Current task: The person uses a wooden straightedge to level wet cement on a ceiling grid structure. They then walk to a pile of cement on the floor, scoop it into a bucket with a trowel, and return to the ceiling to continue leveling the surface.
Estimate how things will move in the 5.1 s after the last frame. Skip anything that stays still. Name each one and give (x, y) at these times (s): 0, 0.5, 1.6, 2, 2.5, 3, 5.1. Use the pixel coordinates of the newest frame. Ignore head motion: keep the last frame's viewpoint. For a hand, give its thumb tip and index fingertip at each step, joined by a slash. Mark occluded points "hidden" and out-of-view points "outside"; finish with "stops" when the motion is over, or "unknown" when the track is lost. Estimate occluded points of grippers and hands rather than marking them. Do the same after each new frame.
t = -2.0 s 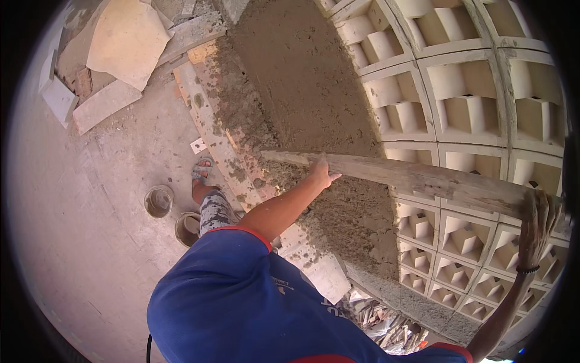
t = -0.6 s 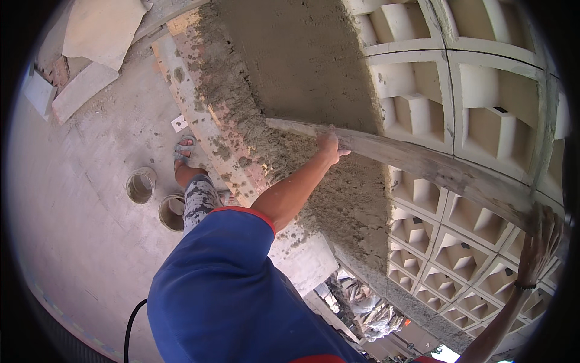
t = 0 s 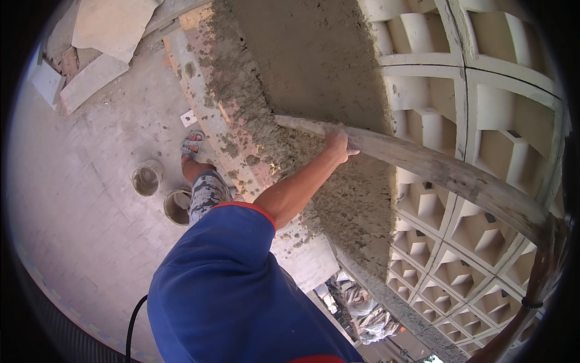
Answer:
long wooden straightedge: (417, 160) (411, 143) (406, 122) (404, 112) (398, 98) (395, 85) (411, 117)
left hand: (339, 126)/(339, 130) (330, 116)/(332, 120) (329, 100)/(327, 104) (322, 91)/(322, 94) (316, 80)/(314, 85) (311, 71)/(311, 75) (322, 80)/(314, 90)
right hand: (547, 240)/(554, 217) (549, 223)/(556, 202) (556, 201)/(561, 173) (555, 198)/(559, 171) (554, 183)/(558, 156) (556, 166)/(558, 134) unknown

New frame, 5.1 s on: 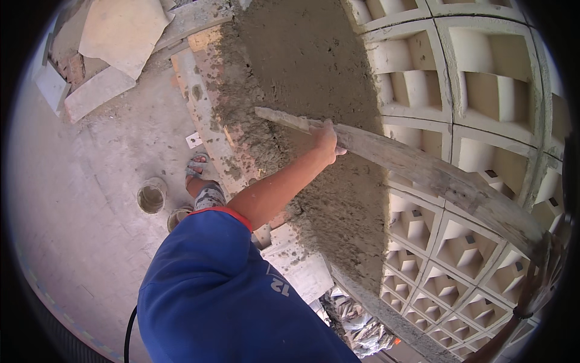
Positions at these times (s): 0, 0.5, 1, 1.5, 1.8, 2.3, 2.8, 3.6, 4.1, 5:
long wooden straightedge: (404, 162) (400, 180) (394, 155) (390, 125) (390, 121) (385, 92) (387, 109) (394, 188) (395, 204) (397, 216)
left hand: (328, 120)/(319, 127) (334, 147)/(327, 152) (328, 121)/(320, 125) (326, 95)/(317, 101) (324, 91)/(317, 97) (318, 64)/(314, 69) (318, 76)/(310, 83) (331, 155)/(323, 159) (334, 169)/(326, 171) (338, 178)/(330, 181)
right hand: (535, 254)/(547, 232) (518, 246)/(524, 224) (524, 241)/(532, 218) (532, 219)/(542, 196) (534, 216)/(543, 193) (537, 202)/(545, 180) (527, 216)/(535, 192) (506, 254)/(512, 234) (494, 267)/(502, 249) (492, 279)/(496, 261)

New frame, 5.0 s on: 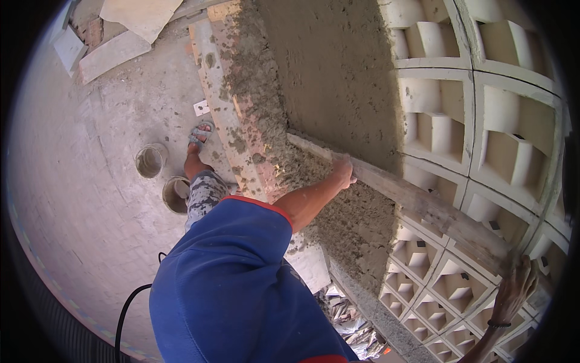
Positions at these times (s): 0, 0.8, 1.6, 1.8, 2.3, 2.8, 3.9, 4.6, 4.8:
long wooden straightedge: (410, 197) (391, 256) (391, 236) (405, 251) (440, 249) (421, 246) hidden (337, 158) (348, 168)
wooden-handled trowel: (182, 190) (182, 190) (182, 190) (182, 190) (182, 190) (182, 190) (176, 195) (172, 205) (215, 207)
left hand: (347, 156)/(338, 160) (331, 204)/(330, 206) (396, 281)/(442, 246) (414, 288)/(462, 266) (423, 260)/(460, 241) (451, 255)/(460, 230) unknown
right hand: (513, 279)/(519, 256) (480, 327)/(490, 312) (465, 312)/(479, 284) (464, 301)/(472, 286) (318, 323)/(310, 328) (154, 230)/(159, 229) (188, 205)/(189, 212) (172, 220)/(169, 214) (209, 227)/(212, 225)

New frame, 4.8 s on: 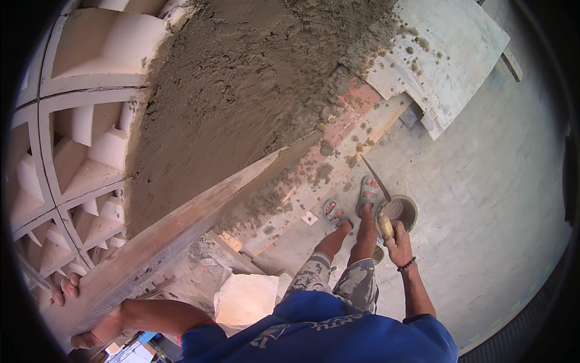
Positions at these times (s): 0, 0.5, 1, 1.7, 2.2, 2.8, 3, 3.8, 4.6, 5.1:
long wooden straightedge: (177, 229) (190, 241) (213, 240) (171, 243) (196, 244) (163, 247) (159, 247) (165, 242) (142, 238) (108, 247)
wooden-handled trowel: (384, 200) (298, 183) (335, 142) (296, 198) (323, 154) (302, 198) (272, 209) (380, 181) (406, 208) (406, 208)
left hand: (84, 344)/(56, 303) (98, 348)/(73, 313) (88, 345)/(73, 330) (90, 344)/(70, 308) (92, 362)/(76, 342) (61, 310)/(57, 319) (58, 323)/(57, 321) (64, 319)/(55, 317) (52, 305)/(48, 297) unknown
right hand: (387, 236)/(390, 225) (312, 216)/(311, 190) (338, 151)/(343, 147) (298, 239)/(302, 214) (329, 169)/(331, 163) (308, 238)/(311, 210) (290, 245)/(289, 220) (374, 202)/(380, 189) (357, 208)/(364, 200) (228, 183)/(227, 191)

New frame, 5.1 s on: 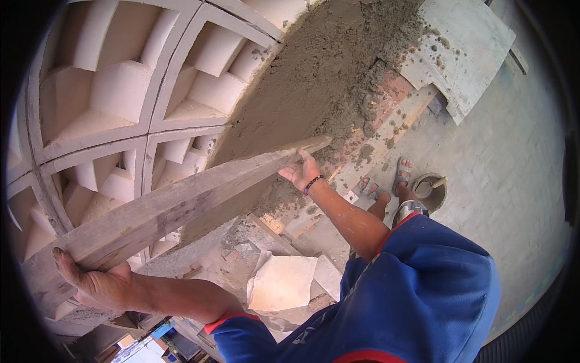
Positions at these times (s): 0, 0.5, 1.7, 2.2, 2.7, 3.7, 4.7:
long wooden straightedge: (190, 197) (169, 185) (173, 180) (187, 162) (195, 148) (201, 125) (216, 92)
left hand: (56, 253)/(64, 246) (63, 216)/(67, 227) (59, 208)/(66, 230) (62, 190)/(72, 215) (55, 172)/(66, 201) (61, 119)/(70, 163) (72, 63)/(66, 113)
right hand: (301, 149)/(294, 160) (270, 144)/(267, 151) (277, 135)/(273, 144) (289, 125)/(283, 131) (297, 117)/(291, 122) (307, 103)/(305, 109) (323, 79)/(319, 86)

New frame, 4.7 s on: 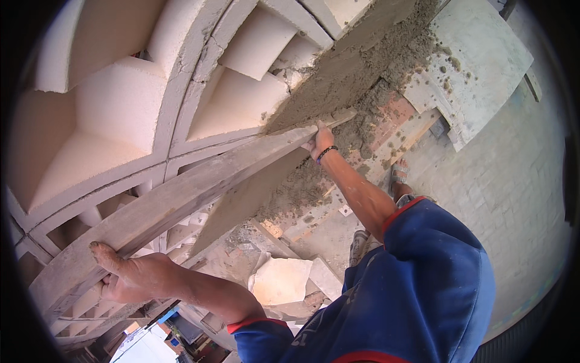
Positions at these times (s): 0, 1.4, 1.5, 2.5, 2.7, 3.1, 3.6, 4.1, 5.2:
long wooden straightedge: (207, 181) (241, 113) (243, 110) (231, 86) (234, 64) (243, 43) (296, 3) outside outside
left hand: (87, 242)/(97, 255) (45, 196)/(63, 216) (47, 193)/(66, 213) unknown
right hand: (317, 120)/(313, 123) (362, 73)/(358, 75) (365, 68)/(361, 70) (357, 64)/(353, 71) (365, 56)/(361, 63) (374, 50)/(366, 56) (387, 36)/(380, 41) (388, 35)/(381, 45) (403, 27)/(390, 25)

